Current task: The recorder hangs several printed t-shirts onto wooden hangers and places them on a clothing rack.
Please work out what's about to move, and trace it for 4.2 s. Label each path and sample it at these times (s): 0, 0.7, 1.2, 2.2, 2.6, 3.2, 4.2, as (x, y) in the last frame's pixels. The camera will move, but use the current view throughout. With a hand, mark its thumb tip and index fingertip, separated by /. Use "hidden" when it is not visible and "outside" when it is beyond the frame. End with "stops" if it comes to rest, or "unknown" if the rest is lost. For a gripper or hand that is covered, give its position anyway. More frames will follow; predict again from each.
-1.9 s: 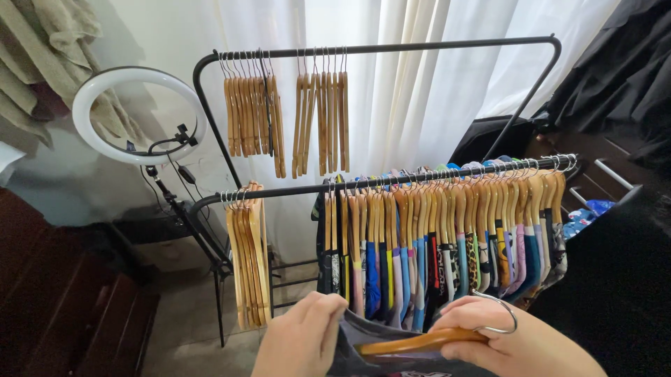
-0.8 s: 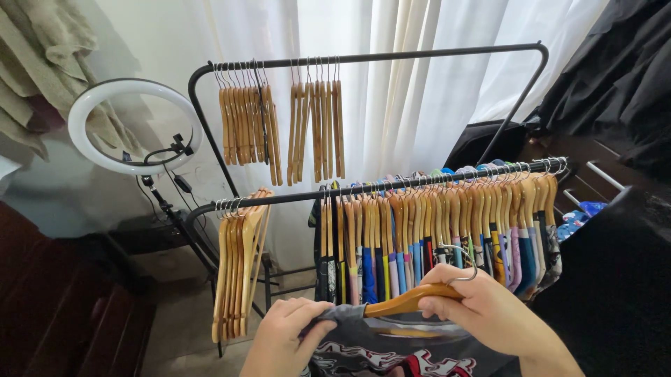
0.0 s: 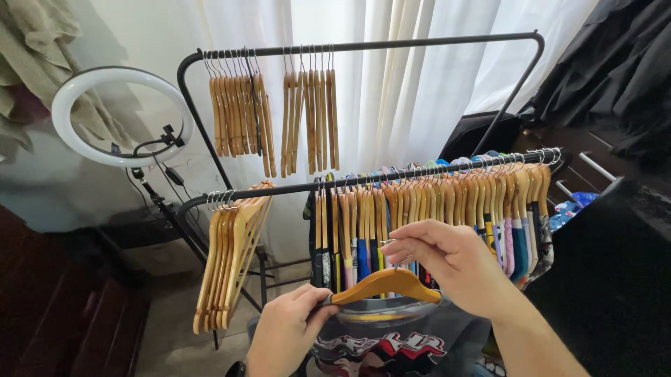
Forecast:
dark gray printed t-shirt: (393, 343) (374, 354) (327, 354) (322, 346) (311, 322) (296, 273) hidden
honey-colored wooden hanger: (390, 285) (370, 304) (355, 311) (352, 303) (318, 275) (312, 217) hidden
left hand: (335, 308)/(327, 297) (317, 330)/(310, 313) (308, 318)/(308, 303) (304, 305)/(303, 289) (315, 333)/(300, 309) (315, 334)/(306, 320) outside
right hand: (411, 241)/(396, 234) (416, 334)/(399, 300) (420, 375)/(408, 365) unknown

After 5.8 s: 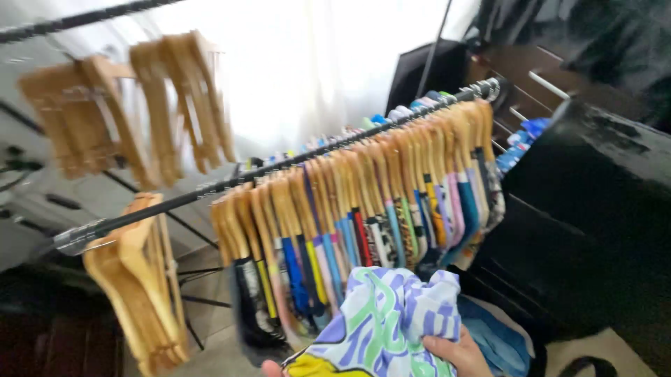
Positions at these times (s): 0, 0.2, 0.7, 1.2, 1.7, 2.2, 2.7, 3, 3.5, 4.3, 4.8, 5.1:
purple and pink Rugrats t-shirt: (383, 327) (315, 348) outside outside outside outside outside outside outside outside outside outside
light wooden hanger: hidden hidden hidden hidden hidden hidden hidden hidden (115, 310) (134, 277) (234, 311) (329, 303)
right hand: (430, 339)/(420, 309) (387, 339)/(382, 307) outside/(232, 369) outside/(223, 367) outside (323, 353)/(330, 329) (356, 346)/(352, 331) (338, 361)/(334, 320) (236, 357)/(236, 338) (190, 305)/(194, 295) (304, 332)/(297, 305) (383, 293)/(364, 278)

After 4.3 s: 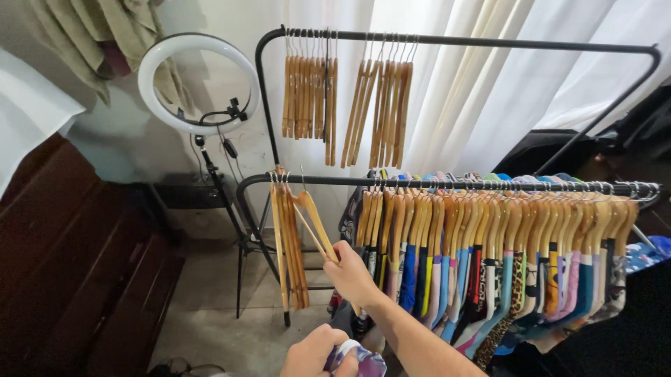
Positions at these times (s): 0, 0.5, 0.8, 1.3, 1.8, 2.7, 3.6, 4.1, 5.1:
purple and pink Rugrats t-shirt: (356, 361) (388, 349) (399, 340) (422, 338) (395, 340) (469, 371) (479, 369) (463, 367) (429, 325)
light wooden hanger: (312, 220) (432, 271) (527, 293) (559, 291) (454, 319) (538, 330) (496, 309) (461, 309) (398, 229)
left hand: (352, 351)/(345, 345) (374, 327)/(367, 320) (385, 311)/(379, 307) (410, 295)/(401, 292) (357, 254)/(358, 257) (383, 328)/(388, 305) (414, 331)/(412, 294) (392, 326)/(387, 302) (345, 269)/(344, 252)
right hand: (329, 262)/(332, 255) (456, 318)/(450, 294) (550, 312)/(528, 295) (563, 315)/(549, 296) (470, 337)/(465, 328) (554, 346)/(541, 321) (502, 323)/(495, 304) (490, 270)/(472, 263) (525, 352)/(526, 319)

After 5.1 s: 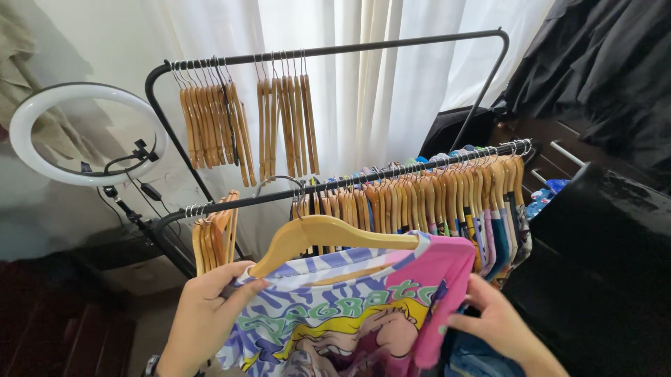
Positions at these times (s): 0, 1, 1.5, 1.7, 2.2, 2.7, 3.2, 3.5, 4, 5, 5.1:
purple and pink Rugrats t-shirt: (351, 314) (304, 351) (279, 319) (270, 317) (261, 344) (284, 341) (291, 306) stops
light wooden hanger: (315, 232) (351, 313) (288, 248) (281, 219) (285, 234) (292, 241) (289, 233) stops
blue Garfield t-shirt: hidden hidden (488, 353) (488, 353) (488, 353) (488, 353) (488, 353) (488, 353) (498, 356) (481, 375) (463, 365)
left hand: (261, 285)/(260, 269) (297, 343)/(299, 325) (282, 338)/(277, 319) (299, 348)/(285, 328) (251, 364)/(245, 351) outside/(300, 373) outside outside outside outside/(419, 371) outside/(401, 365)
right hand: (448, 312)/(444, 282) (389, 349)/(379, 324) (292, 303)/(285, 299) (273, 260)/(272, 258) (271, 265)/(276, 264) (289, 299)/(300, 272) outside/(436, 372) outside outside/(511, 365) outside/(524, 368) outside/(515, 364)

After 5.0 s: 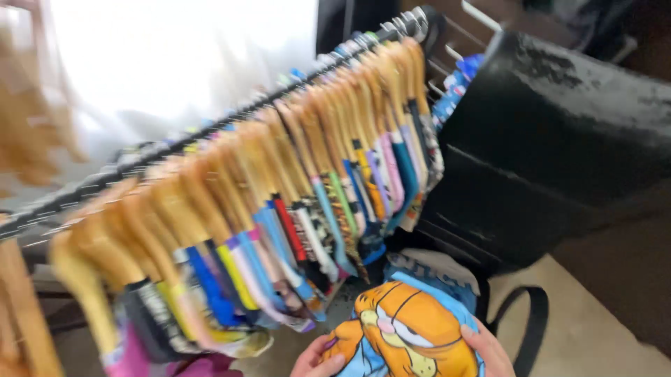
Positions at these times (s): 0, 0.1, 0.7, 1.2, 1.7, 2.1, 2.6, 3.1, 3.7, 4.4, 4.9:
blue Garfield t-shirt: (404, 333) (383, 331) (276, 363) outside outside outside outside outside outside outside outside
dark brown wooden hanger: hidden hidden hidden hidden hidden hidden hidden hidden outside outside (176, 309)
left hand: (340, 361)/(344, 341) (321, 366)/(322, 346) unknown
right hand: (467, 330)/(446, 310) (449, 329)/(437, 310) outside/(339, 360) outside outside outside outside (278, 364)/(293, 350) outside (30, 328)/(49, 318) outside/(213, 368)

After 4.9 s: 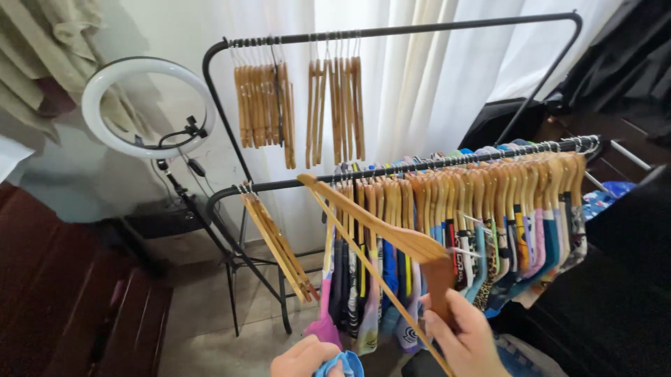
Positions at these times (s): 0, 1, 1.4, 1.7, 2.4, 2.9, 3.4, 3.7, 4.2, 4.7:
blue Garfield t-shirt: (341, 367) (367, 348) (349, 356) (362, 342) (362, 342) (379, 346) (413, 351) (401, 355) (419, 348) (420, 349)
dark brown wooden hanger: (419, 253) (512, 271) (540, 274) (475, 268) (493, 267) (449, 320) (490, 324) (469, 352) (450, 304) (420, 299)
left hand: (339, 359)/(337, 354) (342, 314)/(344, 307) (328, 329)/(330, 322) (346, 317)/(349, 311) (339, 305)/(343, 299) (272, 296)/(277, 293) (300, 303)/(302, 299) (358, 324)/(357, 316) (349, 340)/(347, 317) (347, 328)/(343, 313)
right hand: (427, 312)/(421, 302) (543, 280)/(497, 267) (589, 282)/(554, 265) (513, 284)/(473, 265) (524, 286)/(476, 273) (459, 330)/(436, 312) (501, 344)/(484, 327) (483, 351)/(467, 335) (453, 312)/(451, 301) (442, 264)/(427, 257)

